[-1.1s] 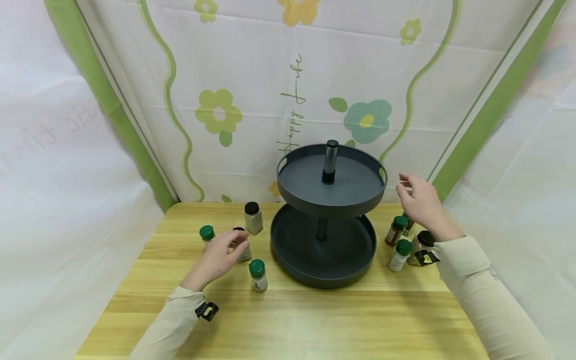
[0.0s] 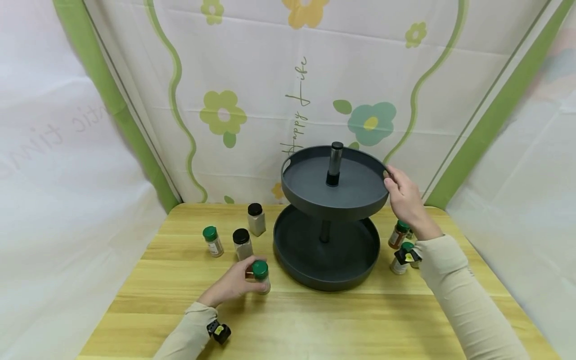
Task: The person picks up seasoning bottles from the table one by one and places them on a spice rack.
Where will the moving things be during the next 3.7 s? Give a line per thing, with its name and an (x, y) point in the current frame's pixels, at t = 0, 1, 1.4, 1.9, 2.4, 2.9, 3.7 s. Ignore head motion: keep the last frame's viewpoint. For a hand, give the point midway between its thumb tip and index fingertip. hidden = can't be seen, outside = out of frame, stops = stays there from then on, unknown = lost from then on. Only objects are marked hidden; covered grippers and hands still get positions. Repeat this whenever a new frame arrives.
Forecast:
green-capped seasoning bottle: (261, 277) (260, 274) (260, 261) (259, 240) (258, 218) (259, 198) (263, 171)
left hand: (265, 274) (264, 275) (264, 260) (263, 239) (263, 216) (264, 195) (267, 165)

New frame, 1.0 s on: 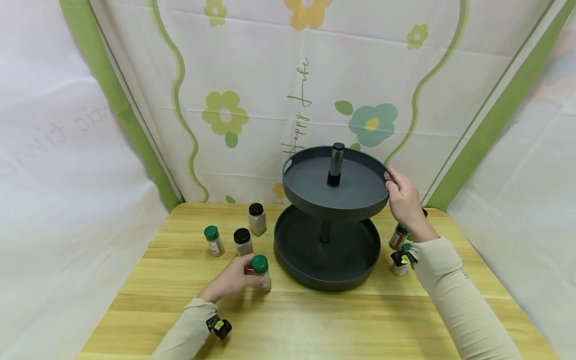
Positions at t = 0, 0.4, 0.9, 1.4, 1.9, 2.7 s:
green-capped seasoning bottle: (261, 273) (261, 260) (260, 240) (259, 218) (260, 197) (264, 171)
left hand: (264, 274) (265, 260) (264, 239) (264, 216) (265, 195) (268, 165)

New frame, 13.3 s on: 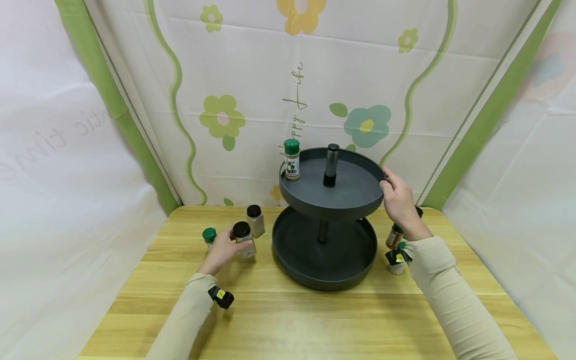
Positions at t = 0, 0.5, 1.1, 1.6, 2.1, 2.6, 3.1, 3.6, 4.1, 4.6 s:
black-capped square spice jar: (244, 240) (244, 229) (245, 215) (248, 206) (249, 199) (252, 193) (253, 188) (253, 179) (256, 170) (264, 162)
left hand: (249, 237) (247, 225) (248, 209) (252, 202) (254, 193) (256, 188) (257, 184) (258, 174) (261, 164) (269, 155)

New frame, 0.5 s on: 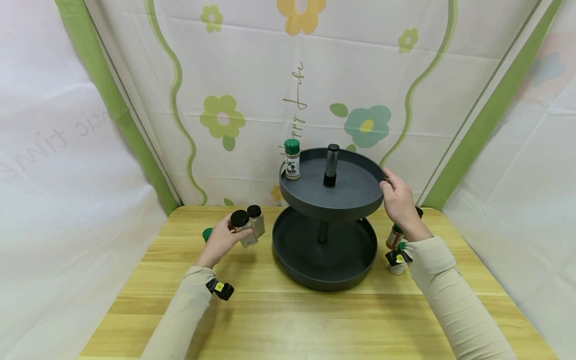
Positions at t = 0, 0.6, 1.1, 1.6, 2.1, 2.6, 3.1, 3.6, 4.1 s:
black-capped square spice jar: (244, 229) (245, 215) (249, 206) (250, 199) (252, 193) (253, 188) (253, 179) (256, 170) (265, 162)
left hand: (247, 225) (248, 209) (253, 202) (254, 194) (256, 188) (258, 184) (259, 174) (262, 164) (269, 155)

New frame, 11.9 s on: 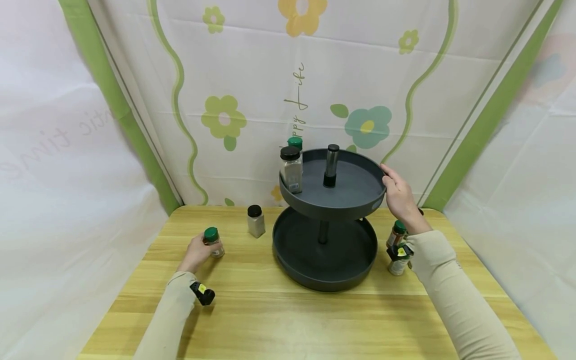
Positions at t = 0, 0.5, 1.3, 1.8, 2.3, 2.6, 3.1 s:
green-capped seasoning bottle: (214, 242) (216, 239) (219, 233) (223, 227) (230, 217) (236, 211) (243, 197)
left hand: (216, 242) (218, 237) (222, 230) (227, 225) (235, 215) (240, 209) (248, 195)

